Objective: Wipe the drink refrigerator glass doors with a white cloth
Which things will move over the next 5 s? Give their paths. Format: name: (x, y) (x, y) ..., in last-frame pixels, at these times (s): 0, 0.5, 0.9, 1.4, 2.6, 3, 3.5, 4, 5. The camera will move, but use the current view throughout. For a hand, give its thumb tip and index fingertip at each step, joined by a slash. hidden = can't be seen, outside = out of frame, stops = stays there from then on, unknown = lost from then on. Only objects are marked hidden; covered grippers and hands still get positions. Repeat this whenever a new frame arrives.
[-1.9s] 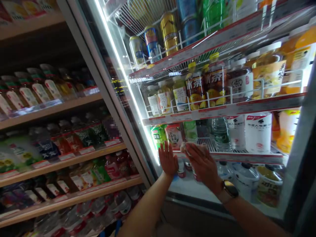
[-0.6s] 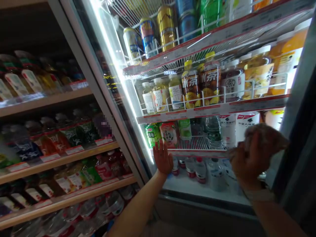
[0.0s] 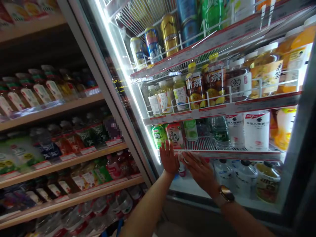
white cleaning cloth: (188, 159) (241, 144) (196, 149) (206, 153) (192, 152) (256, 141) (187, 154) (161, 112) (157, 107)
left hand: (176, 154)/(171, 144) (176, 154)/(171, 144) (176, 154)/(171, 144) (176, 154)/(171, 144) (176, 154)/(171, 144) (175, 154)/(171, 144) (174, 154)/(171, 144) (154, 133)/(146, 123) (154, 134)/(146, 124)
right hand: (192, 166)/(181, 159) (224, 151)/(228, 139) (193, 157)/(188, 148) (207, 162)/(198, 153) (192, 160)/(184, 152) (234, 151)/(242, 138) (193, 162)/(179, 156) (162, 123)/(149, 116) (163, 116)/(146, 111)

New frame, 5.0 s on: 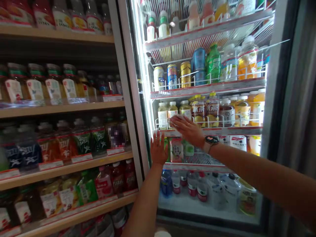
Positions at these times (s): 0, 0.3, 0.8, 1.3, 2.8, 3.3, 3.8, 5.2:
white cleaning cloth: (178, 122) (176, 141) (177, 156) (179, 159) (179, 141) (180, 160) (179, 147) (201, 140)
right hand: (180, 129)/(170, 124) (179, 150)/(168, 147) (177, 162)/(169, 159) (180, 169)/(173, 167) (182, 150)/(172, 144) (185, 166)/(173, 162) (181, 156)/(171, 149) (225, 140)/(224, 124)

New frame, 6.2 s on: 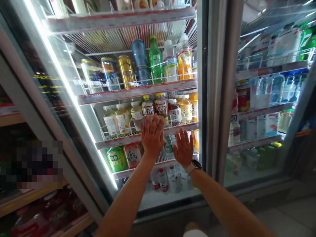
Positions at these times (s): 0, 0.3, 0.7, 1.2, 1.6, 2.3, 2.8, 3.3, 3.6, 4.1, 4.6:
white cleaning cloth: (150, 124) (161, 160) (152, 126) (159, 167) (150, 142) (122, 148) (122, 152) (128, 159) (124, 166) (160, 144) (163, 173)
left hand: (162, 133)/(163, 121) (166, 165)/(171, 156) (162, 134)/(157, 122) (161, 172)/(169, 165) (159, 148)/(160, 137) (133, 149)/(128, 138) (134, 156)/(131, 145) (135, 164)/(133, 153) (137, 168)/(134, 160) (167, 152)/(169, 141) (166, 178)/(171, 171)
right hand: (174, 144)/(177, 133) (175, 146)/(178, 135) (175, 148)/(178, 136) (175, 148)/(177, 136) (175, 148)/(177, 137) (171, 151)/(172, 140) (155, 162)/(150, 153) (163, 169)/(160, 162) (171, 176)/(170, 168) (175, 173)/(176, 164) (180, 171)/(180, 162)

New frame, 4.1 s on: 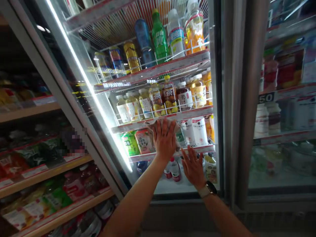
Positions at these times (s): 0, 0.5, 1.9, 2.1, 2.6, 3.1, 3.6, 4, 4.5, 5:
white cleaning cloth: (164, 128) (170, 160) (171, 154) (171, 163) (161, 143) (167, 151) (172, 165) (168, 136) (174, 163) (172, 150)
left hand: (173, 137)/(174, 125) (173, 165)/(179, 158) (179, 159)/(181, 150) (176, 168)/(182, 161) (168, 149)/(169, 139) (171, 157)/(176, 148) (178, 171)/(183, 164) (178, 145)/(177, 133) (182, 171)/(182, 160) (172, 163)/(167, 150)
right hand: (183, 160)/(183, 150) (188, 159)/(187, 149) (186, 158)/(188, 148) (186, 159)/(188, 148) (186, 159)/(188, 149) (184, 159)/(188, 148) (185, 159)/(188, 148) (185, 158)/(188, 148) (187, 159)/(188, 148) (175, 167)/(174, 158)

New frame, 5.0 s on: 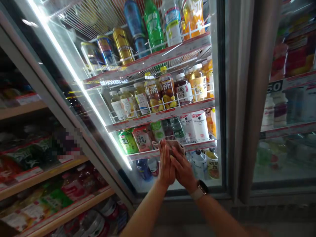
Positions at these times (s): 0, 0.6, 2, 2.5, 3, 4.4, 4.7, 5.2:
white cleaning cloth: (170, 147) (170, 153) (126, 162) (134, 172) (131, 149) (155, 169) (153, 158) (151, 153)
left hand: (171, 161)/(166, 147) (141, 162)/(134, 155) (134, 180)/(118, 169) (136, 184)/(118, 171) (142, 182)/(122, 167) (151, 171)/(135, 158) stops
right hand: (174, 164)/(172, 156) (158, 161)/(164, 148) (131, 169)/(119, 167) (135, 180)/(124, 178) (137, 155)/(122, 152) (158, 176)/(148, 172) (159, 162)/(146, 162) (154, 163)/(142, 156)

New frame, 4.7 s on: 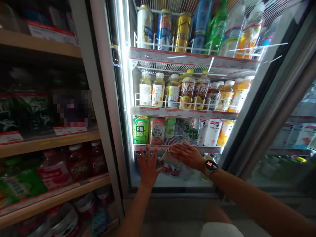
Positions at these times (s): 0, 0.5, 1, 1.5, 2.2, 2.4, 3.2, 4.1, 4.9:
white cleaning cloth: (175, 150) (175, 145) (175, 146) (174, 140) (169, 109) (163, 140) (196, 126) (189, 125) (216, 120)
left hand: (162, 165)/(156, 148) (162, 165)/(156, 147) (163, 167)/(156, 148) (165, 165)/(156, 147) (164, 162)/(152, 145) (163, 160)/(149, 143) (179, 132)/(177, 118) (177, 134)/(177, 121) (176, 133)/(177, 121)
right hand: (180, 155)/(169, 153) (175, 155)/(168, 146) (180, 151)/(168, 149) (174, 149)/(166, 141) (168, 122)/(161, 108) (165, 149)/(156, 143) (194, 136)/(190, 127) (190, 135)/(185, 126) (211, 129)/(212, 120)

